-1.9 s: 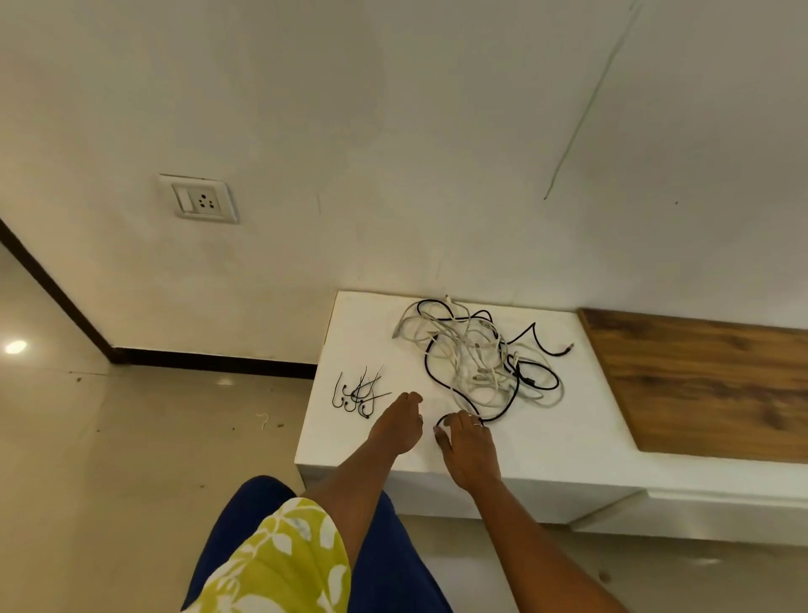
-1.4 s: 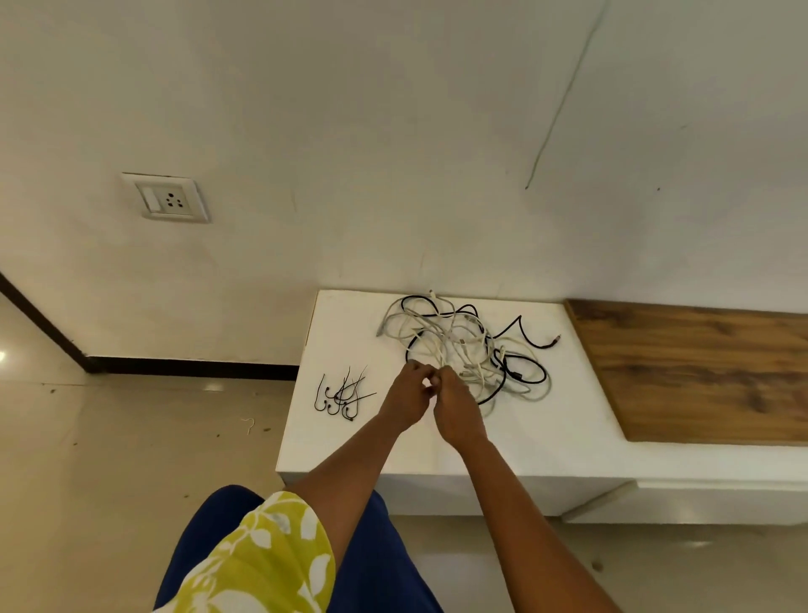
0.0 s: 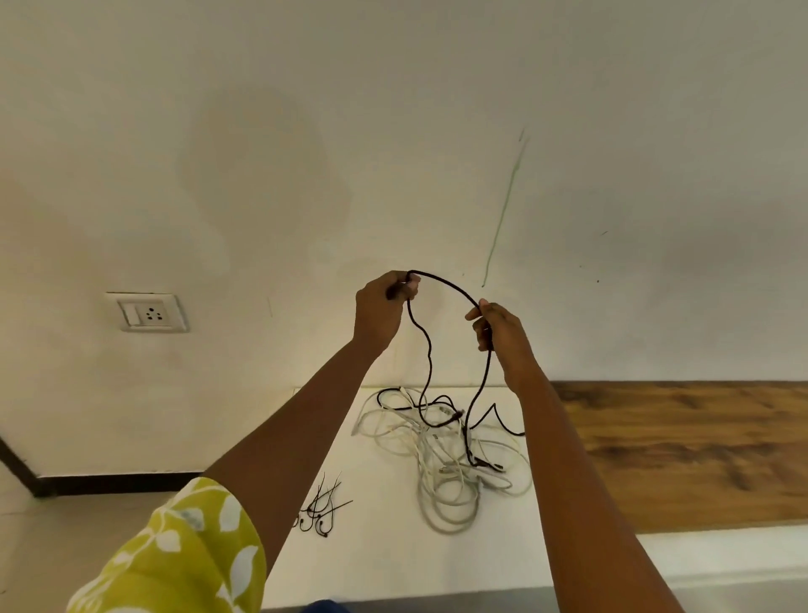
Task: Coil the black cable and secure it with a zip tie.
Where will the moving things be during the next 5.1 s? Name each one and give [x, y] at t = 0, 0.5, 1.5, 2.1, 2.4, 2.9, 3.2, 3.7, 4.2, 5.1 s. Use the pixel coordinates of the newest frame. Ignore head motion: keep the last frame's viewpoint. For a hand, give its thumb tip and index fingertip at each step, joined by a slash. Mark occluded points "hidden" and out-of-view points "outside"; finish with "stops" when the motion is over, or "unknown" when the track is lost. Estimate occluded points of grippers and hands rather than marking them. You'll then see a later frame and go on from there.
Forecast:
long black cable: [448, 284] [441, 283] [425, 407] [475, 415] [452, 413] [417, 423] [406, 421] [460, 433] [440, 412] [357, 334]
left hand: [405, 286]/[414, 283] [389, 319]/[408, 309] [372, 331]/[379, 335] [326, 348]/[341, 356] [354, 320]/[362, 340] [367, 331]/[370, 332] [338, 281]/[336, 283] [319, 291]/[336, 300] [388, 322]/[399, 349] [318, 283]/[335, 294]
right hand: [482, 301]/[465, 320] [458, 275]/[449, 297] [388, 324]/[385, 339] [466, 311]/[451, 327] [410, 321]/[401, 344] [398, 313]/[388, 328] [383, 330]/[367, 341] [388, 333]/[379, 350] [392, 314]/[390, 322] [391, 328]/[381, 341]

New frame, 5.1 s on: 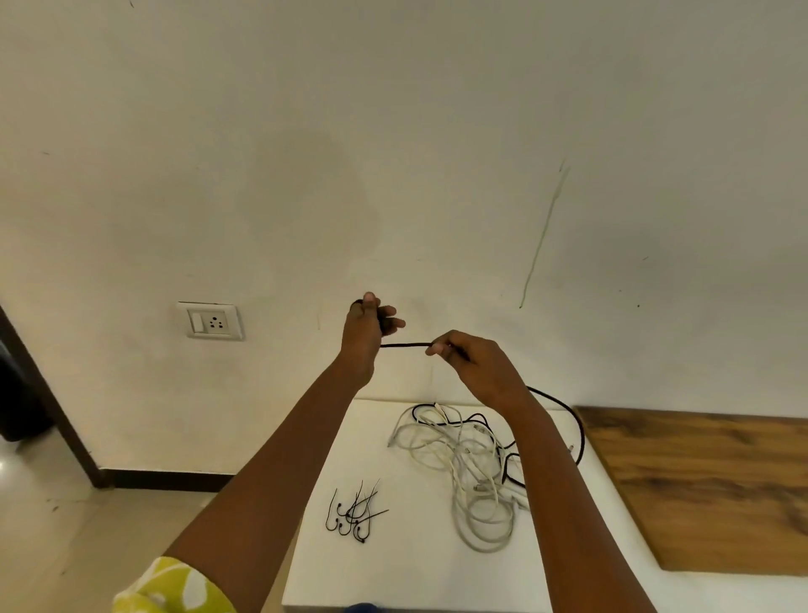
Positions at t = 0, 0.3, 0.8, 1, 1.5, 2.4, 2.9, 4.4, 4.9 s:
long black cable: [407, 345] [429, 337] [453, 353] [425, 329] [380, 345] [435, 340] [369, 326] [370, 318] [414, 365]
left hand: [371, 298]/[386, 308] [416, 324]/[436, 348] [423, 308]/[429, 324] [384, 277]/[394, 287] [353, 291]/[370, 300] [412, 287]/[424, 293] [347, 274]/[365, 280] [383, 304]/[397, 320] [421, 330]/[426, 365]
right hand: [438, 341]/[427, 353] [450, 316]/[440, 328] [450, 329]/[440, 343] [445, 342]/[429, 355] [447, 348]/[439, 362] [444, 326]/[435, 344] [444, 345]/[439, 360] [429, 347]/[423, 355] [433, 344]/[424, 340]

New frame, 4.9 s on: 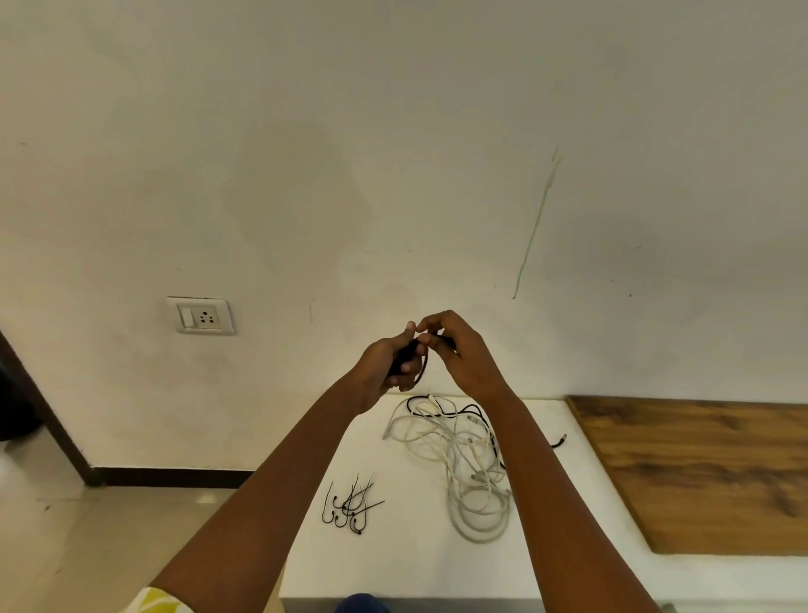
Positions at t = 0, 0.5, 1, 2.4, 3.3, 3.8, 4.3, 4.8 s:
long black cable: [408, 356] [420, 363] [417, 365] [411, 385] [381, 439] [393, 454] [394, 457] [387, 452]
black zip tie: [326, 504] [326, 504] [326, 504] [326, 504] [326, 504] [326, 504] [330, 488] [336, 462]
left hand: [414, 322]/[420, 356] [409, 327]/[408, 355] [409, 343]/[418, 363] [396, 370]/[407, 375] [371, 412]/[379, 425] [329, 468]/[323, 471] [326, 482]/[320, 490] [332, 454]/[334, 468]
right hand: [427, 335]/[418, 331] [428, 341]/[411, 328] [428, 352]/[418, 325] [420, 374]/[419, 351] [388, 426]/[375, 411] [407, 436]/[396, 427] [401, 437]/[393, 426] [368, 454]/[369, 440]

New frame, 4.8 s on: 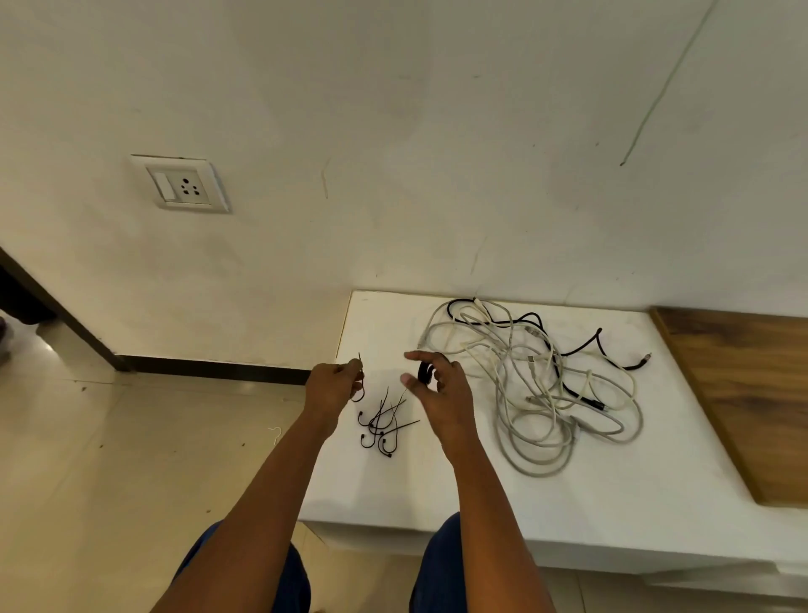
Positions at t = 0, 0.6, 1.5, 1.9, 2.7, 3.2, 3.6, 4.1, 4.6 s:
long black cable: [427, 372] [439, 354] [432, 381] [441, 365] [436, 368] [426, 363] [422, 363] [426, 366] [425, 370]
black zip tie: [360, 379] [398, 359] [424, 355] [423, 354] [427, 364] [424, 361] stops
left hand: [355, 366]/[358, 384] [389, 351]/[395, 359] [422, 359]/[428, 363] [420, 354]/[426, 360] [427, 357]/[429, 359] [418, 364]/[423, 368] [413, 353]/[419, 363] [416, 359]/[425, 365] [415, 363]/[424, 364]
right hand: [402, 372]/[403, 355] [408, 354]/[405, 353] [426, 350]/[418, 348] [427, 349]/[426, 346] [437, 359]/[433, 332] [446, 348]/[440, 335] [429, 352]/[422, 336] [433, 356]/[419, 348] [431, 361]/[419, 353]

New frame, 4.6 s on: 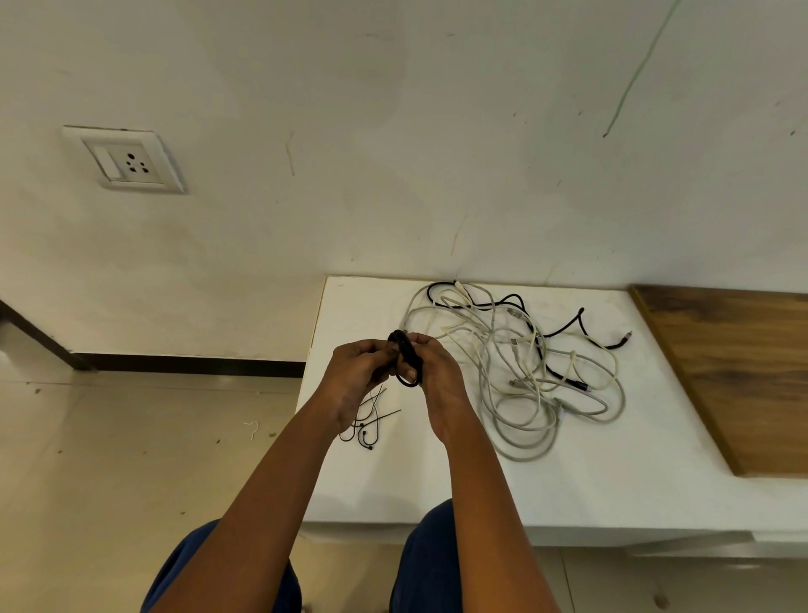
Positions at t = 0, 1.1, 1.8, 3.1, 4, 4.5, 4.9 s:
black zip tie: [396, 349] [396, 351] [401, 345] [407, 324] [412, 324] [410, 319] [405, 325]
left hand: [394, 351]/[403, 351] [395, 351]/[397, 354] [396, 356]/[402, 347] [401, 325]/[402, 314] [405, 329]/[407, 326] [402, 320]/[405, 314] [402, 324]/[405, 319]
right hand: [410, 348]/[398, 340] [410, 345]/[396, 338] [414, 342]/[406, 340] [416, 328]/[406, 338] [411, 328]/[398, 330] stops

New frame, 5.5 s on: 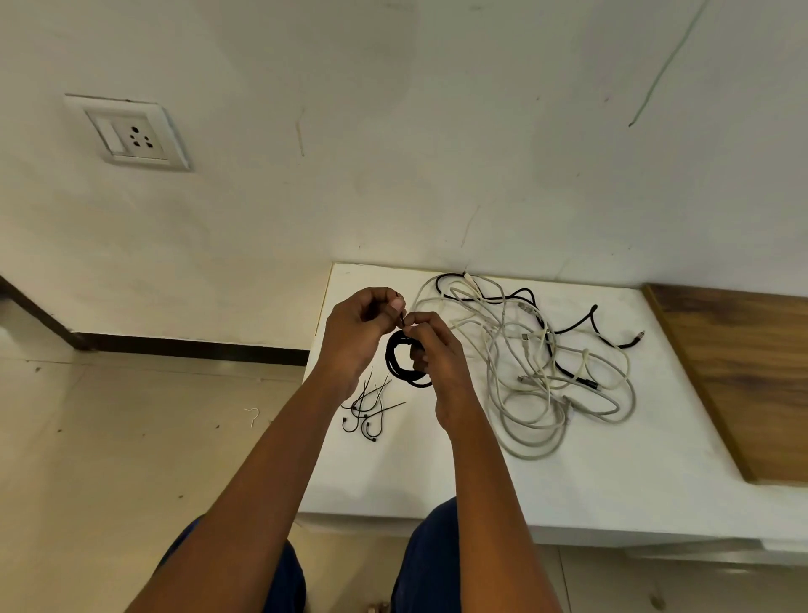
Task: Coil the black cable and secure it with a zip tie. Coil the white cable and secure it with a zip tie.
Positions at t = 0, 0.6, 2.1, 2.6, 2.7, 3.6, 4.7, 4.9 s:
long black cable: [407, 358] [405, 368] [363, 312] [374, 325] stops
black zip tie: [401, 317] [401, 326] [365, 302] [365, 303] [365, 303] hidden hidden hidden
white cable: [520, 383] [520, 383] [520, 383] [520, 383] [524, 381] [517, 330] [621, 251] [673, 254]
left hand: [398, 301]/[403, 300] [395, 305]/[402, 305] [369, 305]/[358, 296] [415, 310]/[405, 299] [414, 310]/[407, 302] [487, 229]/[491, 225] [506, 186]/[523, 218] [540, 64]/[574, 92]
right hand: [406, 328]/[403, 329] [402, 332]/[397, 342] [419, 318]/[415, 312] [451, 338]/[441, 328] [451, 339]/[440, 329] [501, 252]/[494, 247] [665, 67]/[635, 66] [670, 58]/[648, 63]

